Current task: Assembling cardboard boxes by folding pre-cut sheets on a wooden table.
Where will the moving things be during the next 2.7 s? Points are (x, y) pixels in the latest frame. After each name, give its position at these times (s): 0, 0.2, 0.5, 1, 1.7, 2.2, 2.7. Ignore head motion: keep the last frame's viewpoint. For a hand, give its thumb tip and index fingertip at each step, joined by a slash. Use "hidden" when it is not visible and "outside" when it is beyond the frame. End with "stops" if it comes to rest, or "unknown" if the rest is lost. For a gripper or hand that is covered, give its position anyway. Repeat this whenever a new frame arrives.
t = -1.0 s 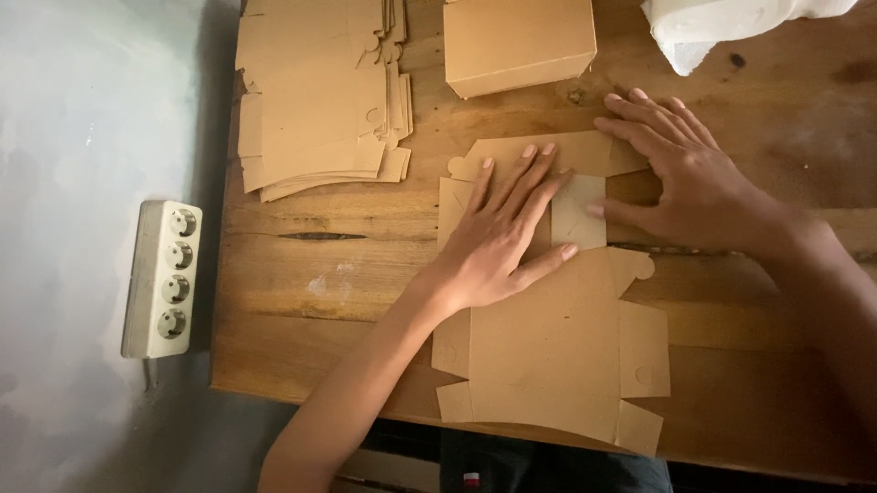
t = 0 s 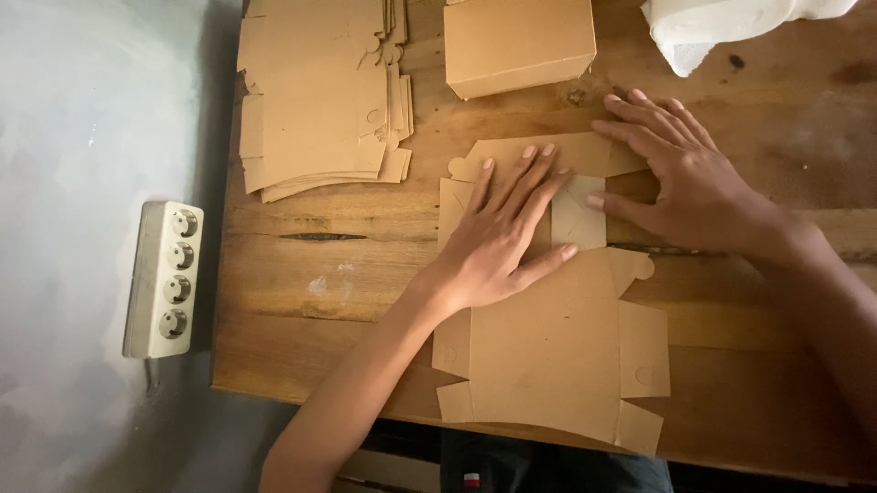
left hand: (574, 250)/(569, 170) (574, 250)/(569, 172) (574, 250)/(569, 172) (562, 236)/(553, 161) (468, 244)/(436, 180) (462, 201)/(444, 175) (502, 239)/(473, 211)
right hand: (594, 203)/(593, 123) (596, 188)/(597, 123) (596, 188)/(596, 124) (592, 236)/(591, 123) (602, 203)/(561, 159) (600, 218)/(535, 177) (590, 211)/(531, 169)

